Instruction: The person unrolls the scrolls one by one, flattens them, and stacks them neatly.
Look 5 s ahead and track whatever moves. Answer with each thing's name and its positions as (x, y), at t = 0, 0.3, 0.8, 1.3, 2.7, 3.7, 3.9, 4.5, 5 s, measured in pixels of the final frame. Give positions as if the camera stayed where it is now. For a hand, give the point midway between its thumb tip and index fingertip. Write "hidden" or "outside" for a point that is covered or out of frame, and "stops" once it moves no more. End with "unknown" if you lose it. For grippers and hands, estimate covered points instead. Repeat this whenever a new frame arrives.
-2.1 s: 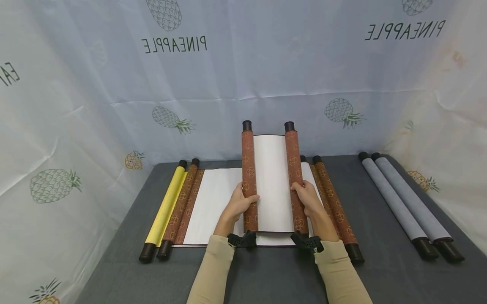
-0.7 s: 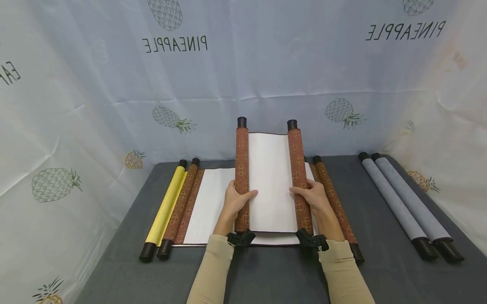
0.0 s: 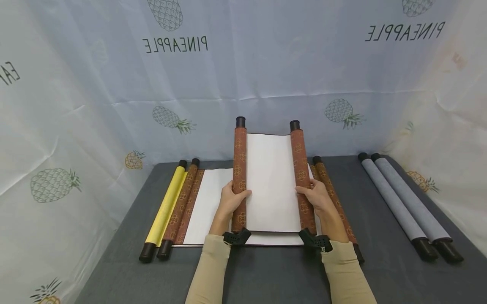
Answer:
left hand: (246, 187) (246, 185) (241, 184) (242, 182) (230, 184) stops
right hand: (302, 185) (304, 184) (306, 184) (310, 184) (312, 184) (317, 184) (321, 183) stops

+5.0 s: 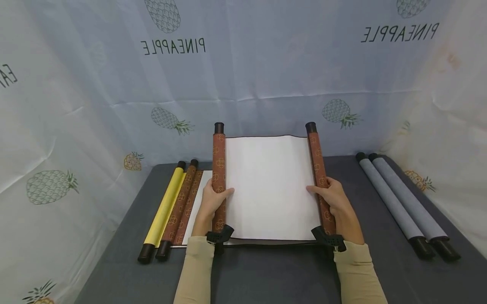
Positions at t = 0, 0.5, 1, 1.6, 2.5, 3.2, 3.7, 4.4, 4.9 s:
left hand: (225, 184) (218, 183) (217, 183) (212, 182) (212, 184) (207, 183) (210, 181) (205, 179) (205, 184)
right hand: (318, 183) (323, 183) (324, 180) (330, 179) (331, 181) (339, 179) (345, 175) (346, 174) (345, 181)

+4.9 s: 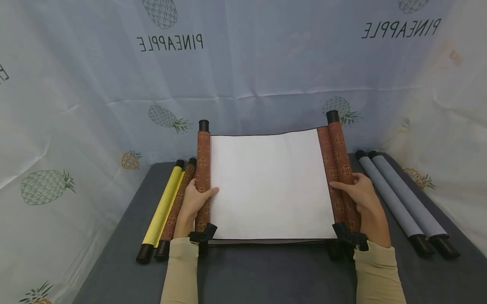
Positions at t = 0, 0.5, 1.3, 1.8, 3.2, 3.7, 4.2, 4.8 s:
right hand: (345, 179) (348, 180) (348, 179) (349, 179) (357, 180) (359, 181) (362, 181) (368, 182)

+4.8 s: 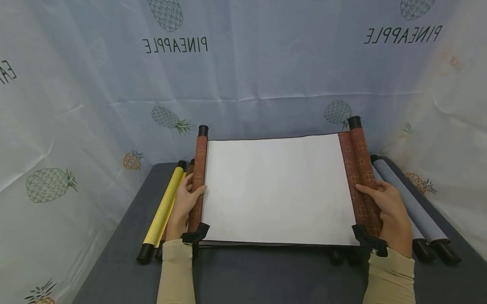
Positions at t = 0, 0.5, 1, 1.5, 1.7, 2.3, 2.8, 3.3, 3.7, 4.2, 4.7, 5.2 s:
reddish-brown patterned scroll: (276, 187) (275, 187) (275, 186) (274, 187) (274, 189) (275, 189) (274, 188) (281, 189) (281, 192) (275, 200) (272, 202) (273, 204)
left hand: (198, 180) (196, 178) (194, 178) (190, 177) (189, 178) (193, 180) (189, 179) (192, 179) (195, 183) (196, 187) (194, 192) (195, 194)

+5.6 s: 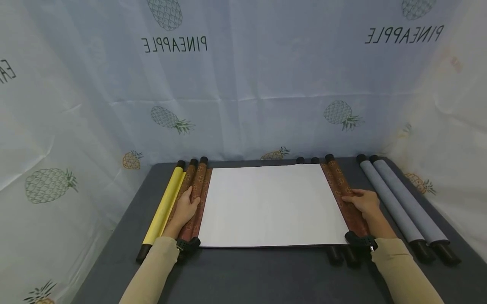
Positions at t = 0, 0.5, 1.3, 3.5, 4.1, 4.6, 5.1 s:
light gray scroll: (400, 200) (400, 200) (400, 200) hidden (392, 196) (368, 175) (320, 165)
left hand: (193, 193) (193, 196) (198, 194) (241, 190) (236, 188) (243, 186) (266, 186)
right hand: (353, 196) (352, 198) (377, 194) unknown

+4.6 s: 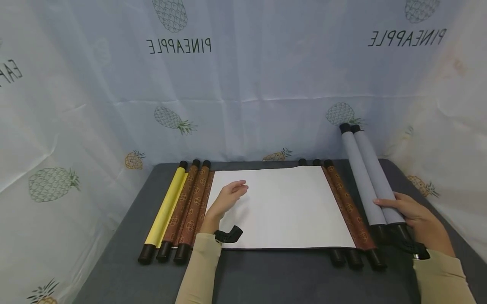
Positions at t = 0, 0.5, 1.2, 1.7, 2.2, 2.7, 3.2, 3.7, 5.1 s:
light gray scroll: (371, 177) (323, 166) (268, 169) (268, 168) (265, 166) (266, 168) (269, 167) (272, 168) (269, 170)
left hand: (246, 186) (269, 187) (275, 182) (271, 180) (266, 181) (264, 182) (265, 182) (263, 178) (257, 181)
right hand: (381, 201) (329, 188) (273, 192) (272, 192) (276, 191) (277, 191) (282, 190) stops

